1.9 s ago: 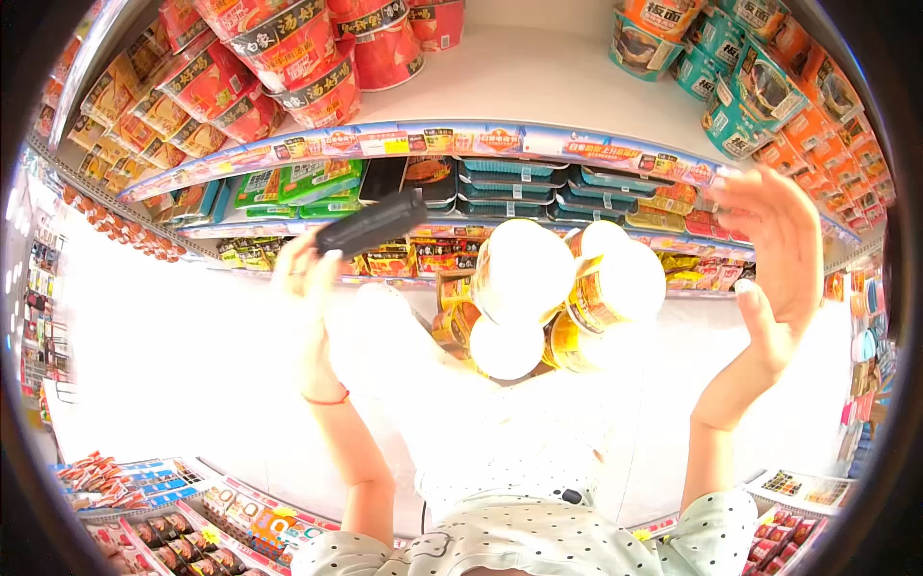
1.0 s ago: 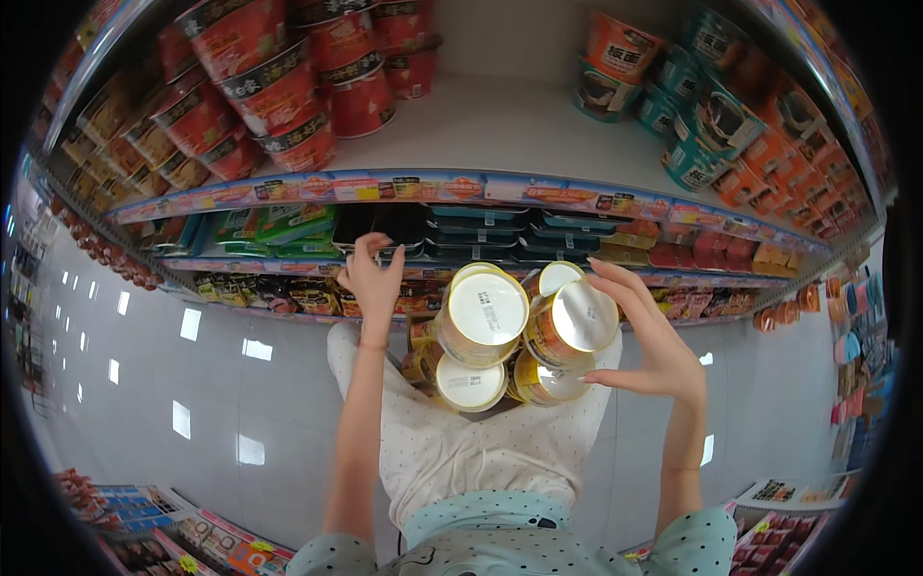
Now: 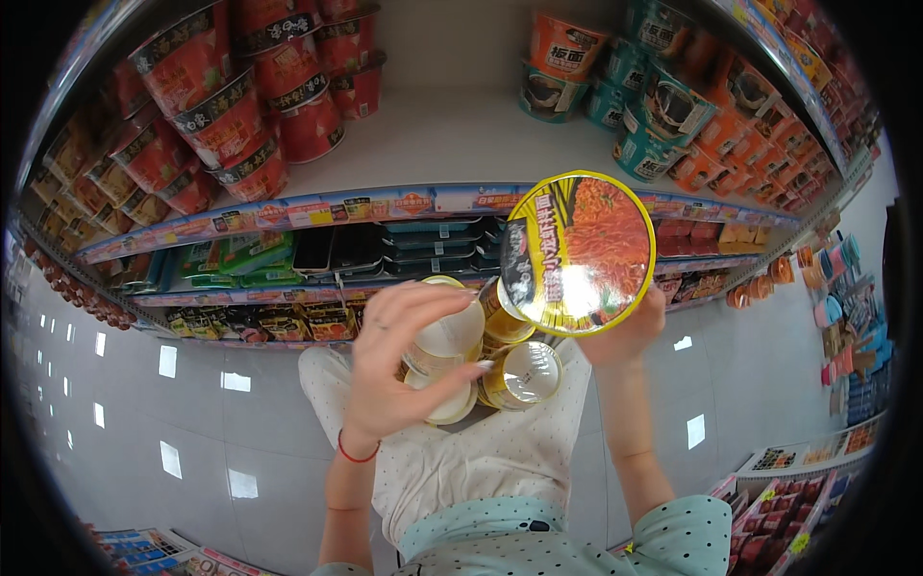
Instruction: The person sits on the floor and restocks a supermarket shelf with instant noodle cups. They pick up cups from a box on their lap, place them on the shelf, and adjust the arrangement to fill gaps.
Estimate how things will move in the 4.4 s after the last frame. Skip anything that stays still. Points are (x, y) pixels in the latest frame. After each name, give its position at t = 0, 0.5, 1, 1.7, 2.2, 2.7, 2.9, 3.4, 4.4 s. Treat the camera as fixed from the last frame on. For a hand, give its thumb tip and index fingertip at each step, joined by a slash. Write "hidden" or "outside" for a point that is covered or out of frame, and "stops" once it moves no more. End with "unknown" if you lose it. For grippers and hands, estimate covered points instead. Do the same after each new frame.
yellow instant noodle cup: (580, 255) (493, 308) (468, 132) (412, 121) (409, 82) stops
yellow instant noodle cup: (443, 328) (443, 328) (443, 328) (445, 333) (447, 331) (434, 321) (397, 302) (342, 300) (453, 136)
left hand: (473, 371)/(459, 301) (512, 392)/(430, 253) (474, 380)/(406, 267) (460, 374)/(422, 288) (471, 372)/(418, 288) (461, 351)/(402, 277) (389, 321)/(342, 269) (310, 307)/(349, 271) (455, 354)/(434, 297)
right hand: (659, 285)/(602, 229) (511, 383)/(528, 238) (457, 167)/(491, 123) (416, 145)/(414, 120) (401, 120)/(406, 76) (419, 142)/(418, 83) (436, 167)/(424, 115) (420, 346)/(358, 234) (454, 160)/(448, 116)

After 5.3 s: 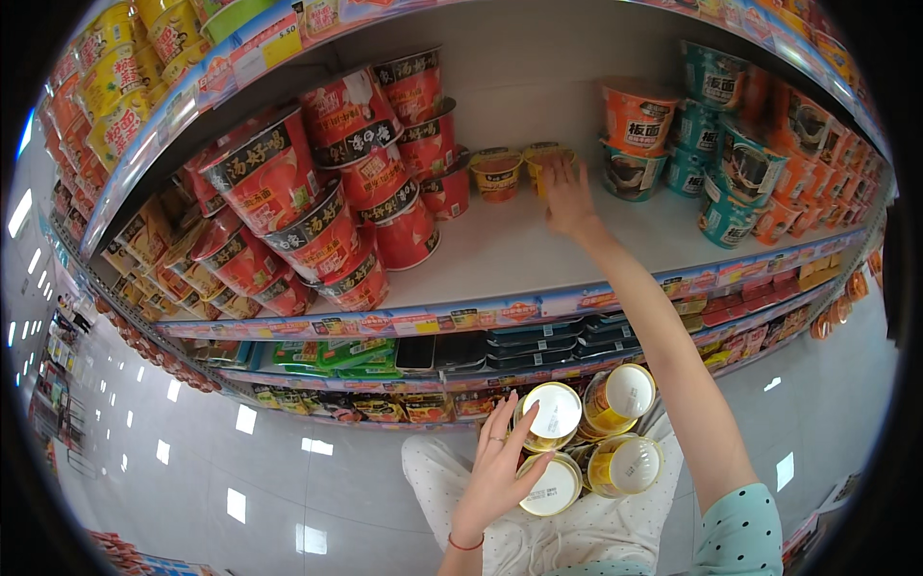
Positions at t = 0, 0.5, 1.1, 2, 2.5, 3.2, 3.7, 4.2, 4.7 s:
yellow instant noodle cup: (620, 399) (620, 399) (613, 403) (590, 416) (573, 449) (616, 222) (669, 205) stops
left hand: (550, 455)/(538, 407) (554, 455)/(528, 401) (545, 474)/(499, 421) (609, 491)/(576, 428) (601, 495)/(536, 416) (548, 475)/(477, 405) (557, 483)/(513, 416) stops
right hand: (553, 211)/(549, 162) (530, 175)/(559, 146) (620, 408)/(589, 356) (641, 447)/(616, 354) (617, 500)/(604, 421) (627, 241)/(632, 207) (665, 212)/(678, 192) (666, 219)/(680, 198) (663, 208)/(671, 188)

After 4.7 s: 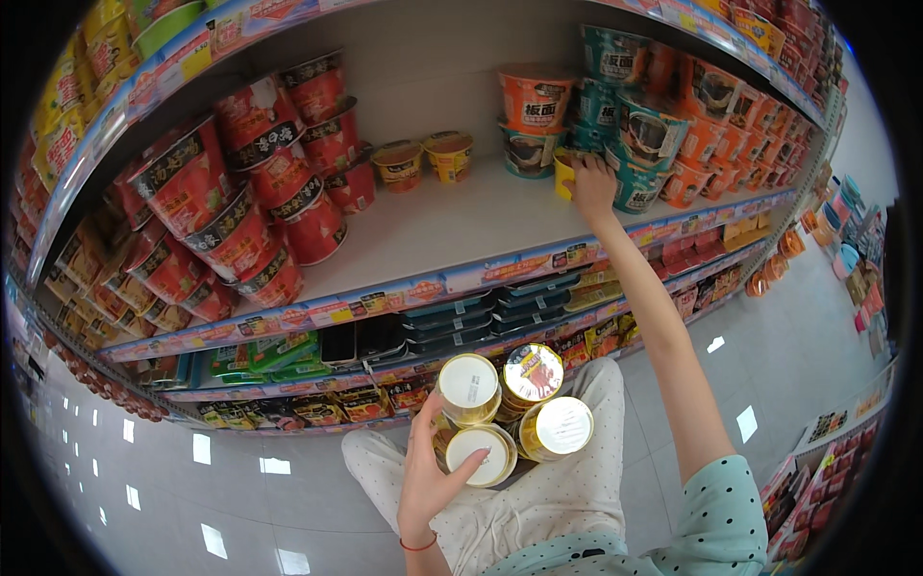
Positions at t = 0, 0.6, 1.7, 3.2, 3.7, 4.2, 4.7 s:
yellow instant noodle cup: (479, 455) (479, 455) (479, 455) (427, 455) (438, 445) (494, 273) (502, 190)
left hand: (485, 453)/(432, 393) (494, 459)/(445, 399) (491, 459)/(447, 402) (423, 480)/(392, 422) (397, 444)/(426, 409) (399, 455)/(461, 404) (404, 453)/(430, 412)
right hand: (568, 183)/(575, 163) (567, 183)/(574, 162) (580, 202)/(581, 178) (555, 402)/(540, 390) (518, 479)/(464, 447) (498, 318)/(483, 255) (498, 201)/(500, 171)

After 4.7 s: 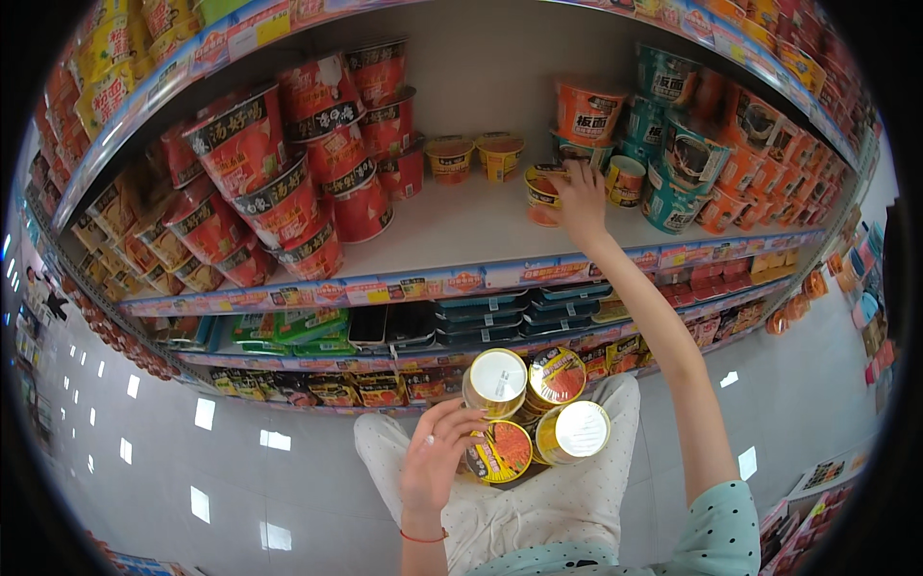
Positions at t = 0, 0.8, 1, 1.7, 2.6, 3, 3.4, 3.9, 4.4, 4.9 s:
yellow instant noodle cup: (549, 194) (539, 172) stops
yellow instant noodle cup: (495, 382) (499, 381) (496, 381) (456, 405) (584, 212) (588, 207) (592, 193) stops
left hand: (428, 435)/(456, 399) (516, 413)/(471, 358) (509, 405)/(464, 358) (389, 428)/(423, 388) (464, 414)/(466, 378) (468, 411)/(458, 381) (480, 415)/(459, 381) (513, 441)/(461, 384) (526, 482)/(473, 409) (542, 474)/(492, 397)
right hand: (544, 205)/(550, 176) (535, 187)/(539, 163) (538, 187)/(543, 152) (506, 409)/(471, 316) (573, 235)/(588, 185) (580, 210)/(592, 180) (591, 200)/(590, 183) (588, 204)/(590, 173) (572, 284)/(572, 232) (580, 471)/(562, 408)

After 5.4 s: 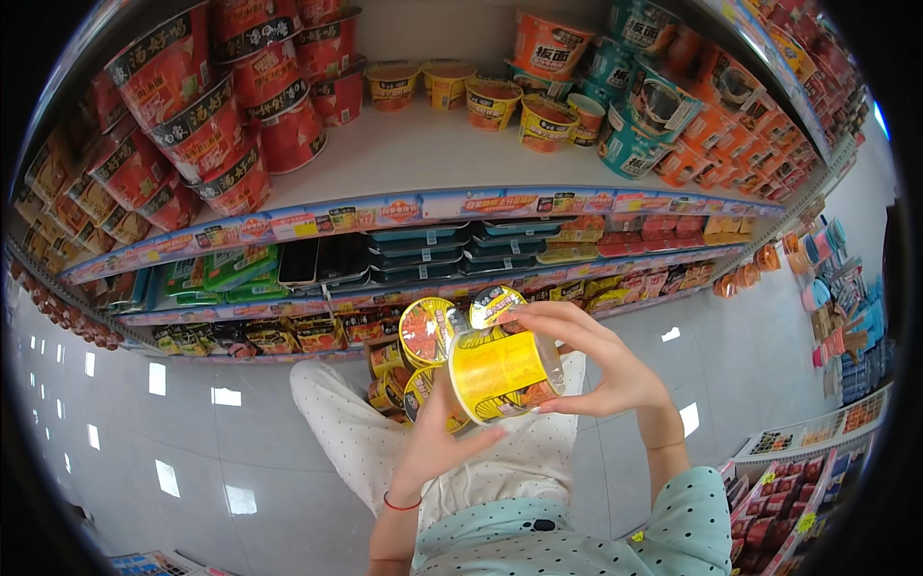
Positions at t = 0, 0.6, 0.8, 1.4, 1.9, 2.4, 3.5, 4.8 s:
yellow instant noodle cup: (505, 374) (591, 150) stops
yellow instant noodle cup: (428, 397) (428, 397) (428, 397) (428, 397) (444, 396) (414, 382) (393, 132) (308, 167)
left hand: (503, 433)/(464, 354) (479, 403)/(444, 342) (468, 403)/(434, 346) (470, 423)/(412, 353) (463, 426)/(417, 356) (410, 423)/(358, 341) (461, 397)/(418, 343) (450, 396)/(405, 346)
right hand: (541, 407)/(525, 317) (586, 154)/(593, 114) (583, 152)/(589, 116) (584, 149)/(590, 117) (527, 280)/(510, 247) (507, 374)/(486, 311) (396, 146)/(388, 104) (309, 192)/(313, 134)

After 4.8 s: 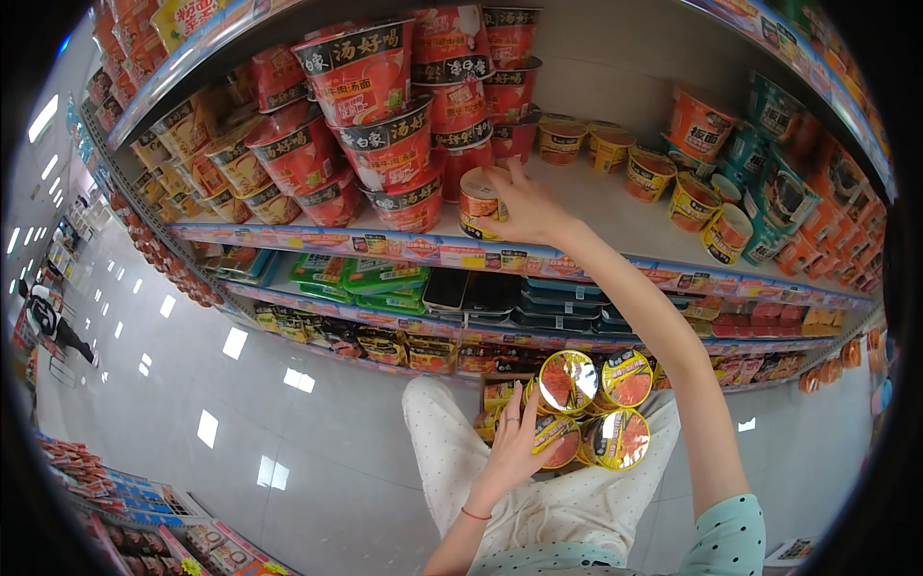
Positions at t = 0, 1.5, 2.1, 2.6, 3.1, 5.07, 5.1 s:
yellow instant noodle cup: (568, 382) (527, 363) (565, 193) (524, 171) stops
yellow instant noodle cup: (626, 379) (626, 379) (626, 379) (626, 379) (626, 379) (601, 182) (595, 182)
left hand: (562, 441)/(535, 386) (552, 406)/(462, 347) (561, 421)/(502, 355) (538, 417)/(480, 360) (564, 415)/(534, 356) (560, 418)/(526, 370) (555, 419)/(523, 372)
right hand: (479, 226)/(488, 172) (557, 384)/(536, 308) (559, 209)/(565, 159) (515, 180)/(538, 149) (524, 172)/(548, 150) (584, 193)/(619, 160) (579, 191)/(615, 160)

